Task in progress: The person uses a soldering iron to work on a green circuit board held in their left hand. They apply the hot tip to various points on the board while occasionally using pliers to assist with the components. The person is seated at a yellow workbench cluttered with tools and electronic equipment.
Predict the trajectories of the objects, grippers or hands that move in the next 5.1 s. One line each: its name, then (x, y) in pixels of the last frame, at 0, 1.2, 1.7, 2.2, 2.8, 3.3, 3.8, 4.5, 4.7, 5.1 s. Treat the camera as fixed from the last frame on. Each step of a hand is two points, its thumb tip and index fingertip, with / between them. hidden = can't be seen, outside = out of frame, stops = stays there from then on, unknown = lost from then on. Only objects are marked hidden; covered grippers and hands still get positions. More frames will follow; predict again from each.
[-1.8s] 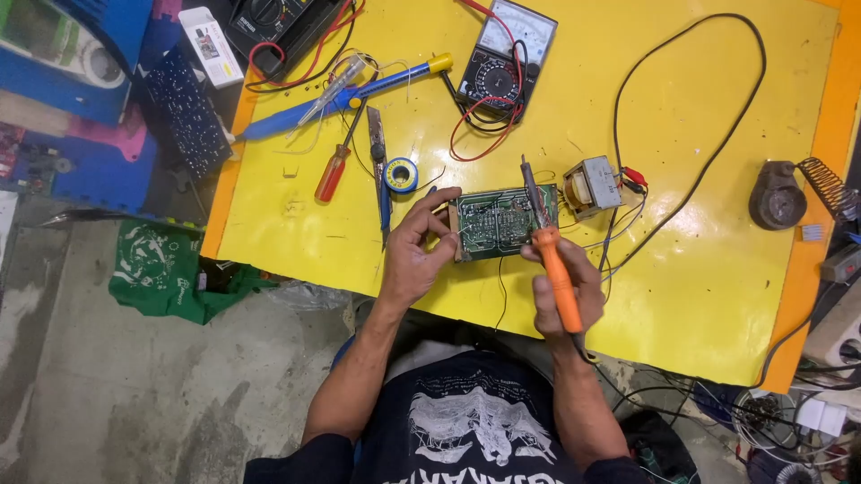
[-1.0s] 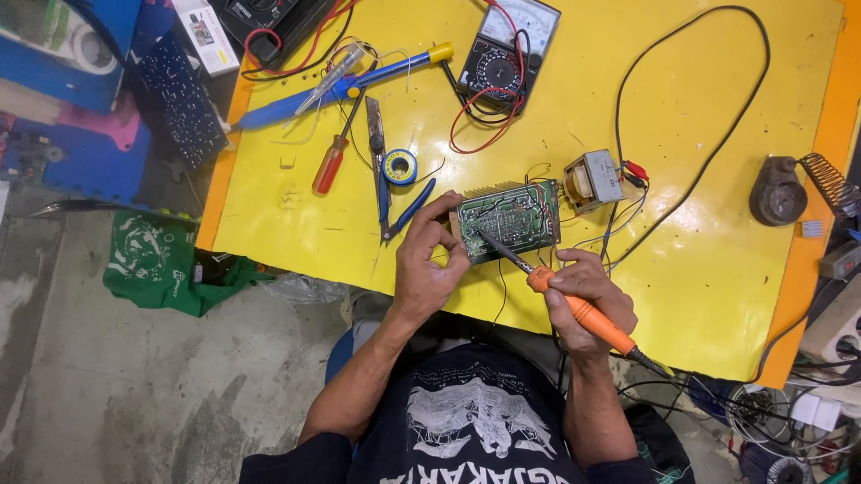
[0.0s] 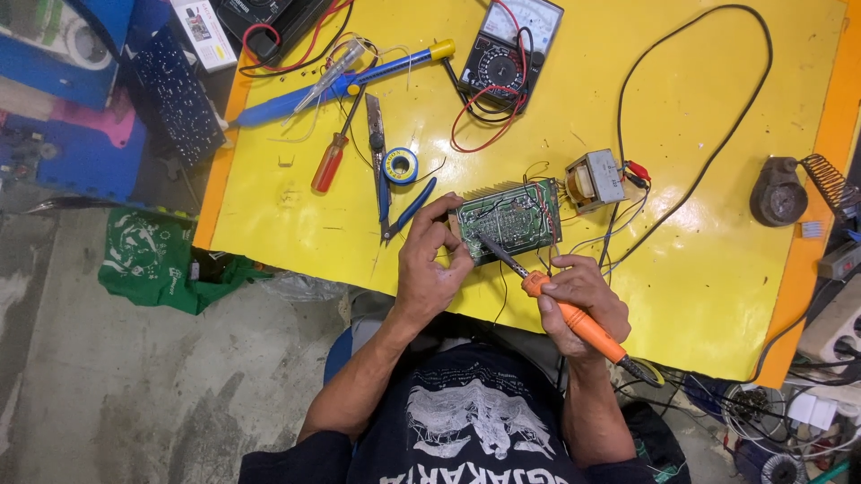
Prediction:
orange soldering iron: (552, 296) (539, 306) (553, 290) (543, 309) (538, 312) (540, 312) (540, 312) (535, 309) (550, 308) (519, 262)
right hand: (541, 294)/(545, 287) (525, 305)/(529, 299) (535, 305)/(547, 290) (532, 309)/(537, 306) (525, 313)/(529, 306) (530, 314)/(532, 306) (529, 313)/(532, 306) (525, 312)/(530, 303) (541, 310)/(544, 302) (491, 274)/(502, 263)

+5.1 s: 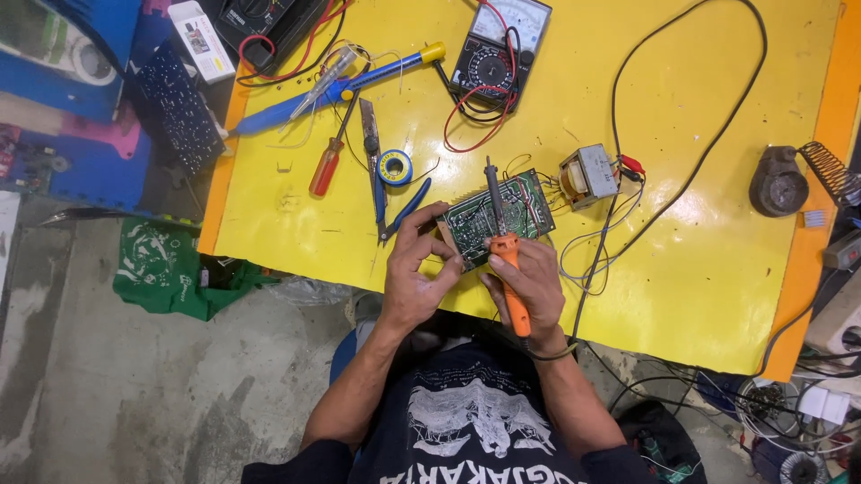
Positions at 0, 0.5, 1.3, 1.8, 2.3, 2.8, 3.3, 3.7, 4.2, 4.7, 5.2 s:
orange soldering iron: (507, 258) (507, 260) (537, 310) (536, 312) (547, 279) (528, 241) (522, 237) stops
left hand: (459, 259)/(454, 260) (456, 260)/(454, 257) (456, 254)/(452, 253) (455, 255)/(451, 255) (455, 253)/(452, 252) (455, 238)/(453, 238) (453, 226)/(449, 228) (435, 218)/(432, 220) (451, 233)/(442, 224) (453, 232)/(439, 214) (452, 231)/(438, 210)
right hand: (481, 271)/(490, 259) (483, 272)/(492, 260) (527, 311)/(529, 308) (526, 312)/(528, 309) (525, 293)/(533, 281) (498, 253)/(516, 242) (493, 250)/(508, 238) stops

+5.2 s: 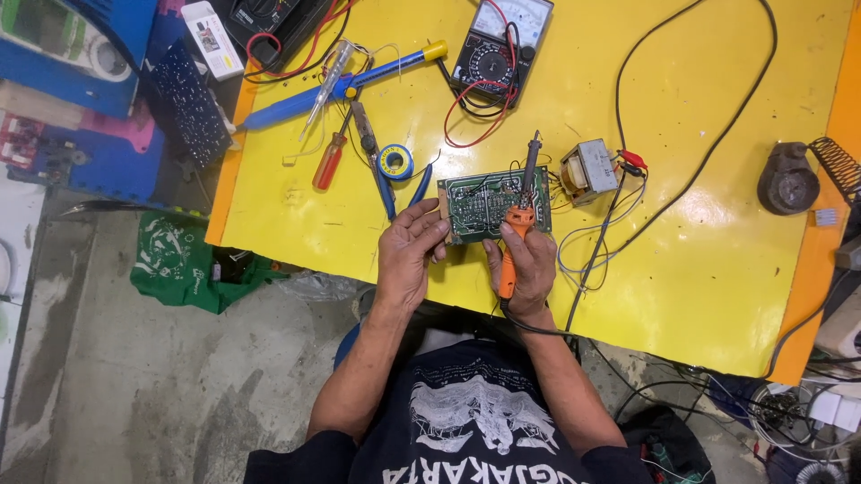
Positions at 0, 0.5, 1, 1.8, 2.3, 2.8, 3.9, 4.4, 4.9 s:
orange soldering iron: (519, 227) (519, 227) (519, 228) (518, 228) (493, 255) (498, 248) (524, 284) (525, 284) (532, 281)
left hand: (448, 224)/(436, 203) (449, 226)/(437, 204) (449, 225)/(437, 200) (447, 222)/(435, 202) (458, 259)/(465, 253) (454, 250)/(453, 246) (438, 227)/(434, 227) stops
right hand: (489, 243)/(504, 227) (489, 243)/(504, 227) (490, 244)/(505, 228) (489, 243)/(506, 226) (467, 269)/(479, 262) (473, 260)/(488, 247) (518, 284)/(522, 274) (522, 283)/(525, 272) (532, 281)/(533, 272)

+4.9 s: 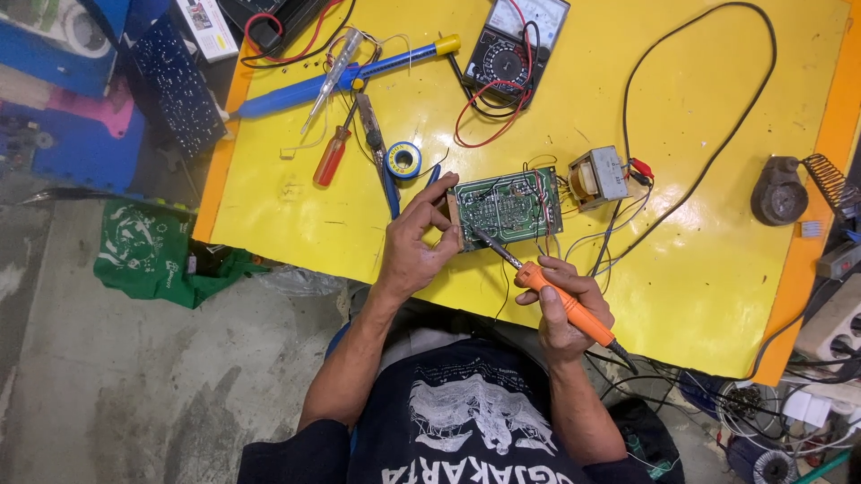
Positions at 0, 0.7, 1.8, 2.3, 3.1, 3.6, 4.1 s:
orange soldering iron: (548, 288) (547, 287) (547, 288) (549, 289) (533, 244) (527, 243) (526, 242)
left hand: (457, 230)/(453, 231) (457, 229)/(453, 230) (457, 229)/(453, 230) (460, 231)/(455, 230) (453, 237)/(448, 222) (469, 231)/(469, 222) (467, 233)/(465, 221)
right hand: (548, 288)/(548, 278) (548, 287)/(548, 277) (545, 290)/(547, 280) (546, 287)/(545, 278) (501, 256)/(518, 243) stops

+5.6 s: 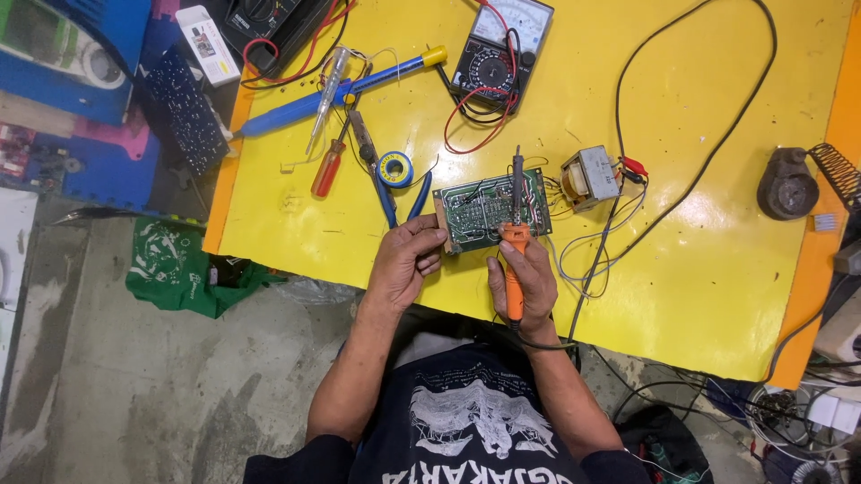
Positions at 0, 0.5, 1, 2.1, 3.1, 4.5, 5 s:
green circuit board: (491, 211) (491, 211) (491, 210) (502, 224) (509, 216) stops
left hand: (451, 233)/(439, 229) (449, 234)/(444, 222) (448, 234)/(447, 220) (461, 247)/(464, 219) (464, 230)/(469, 198) (464, 232)/(472, 206) (463, 233)/(471, 209)
right hand: (491, 257)/(502, 243) (505, 244)/(509, 229) (498, 245)/(503, 231) (503, 260)/(516, 253) (506, 260)/(518, 246) stops

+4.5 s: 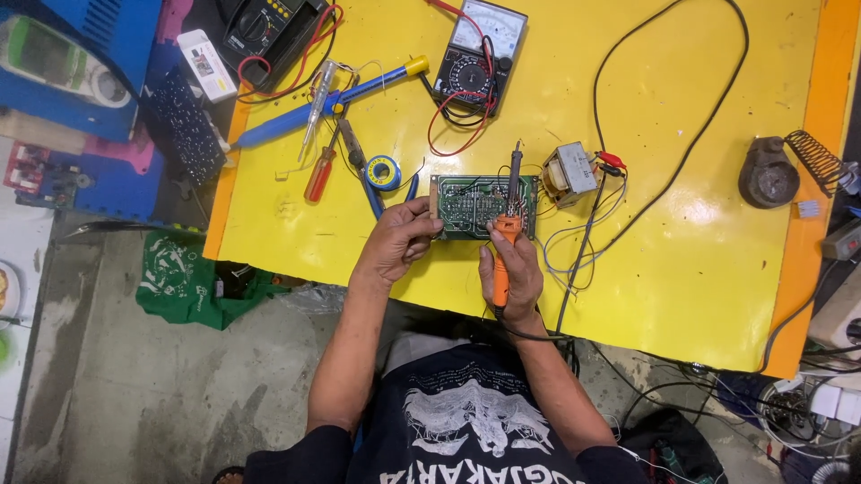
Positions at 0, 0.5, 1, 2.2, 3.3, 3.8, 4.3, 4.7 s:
left hand: (444, 226)/(451, 201) (443, 227)/(451, 204) (444, 228)/(449, 205) (423, 214)/(425, 207) (426, 202)/(426, 200) stops

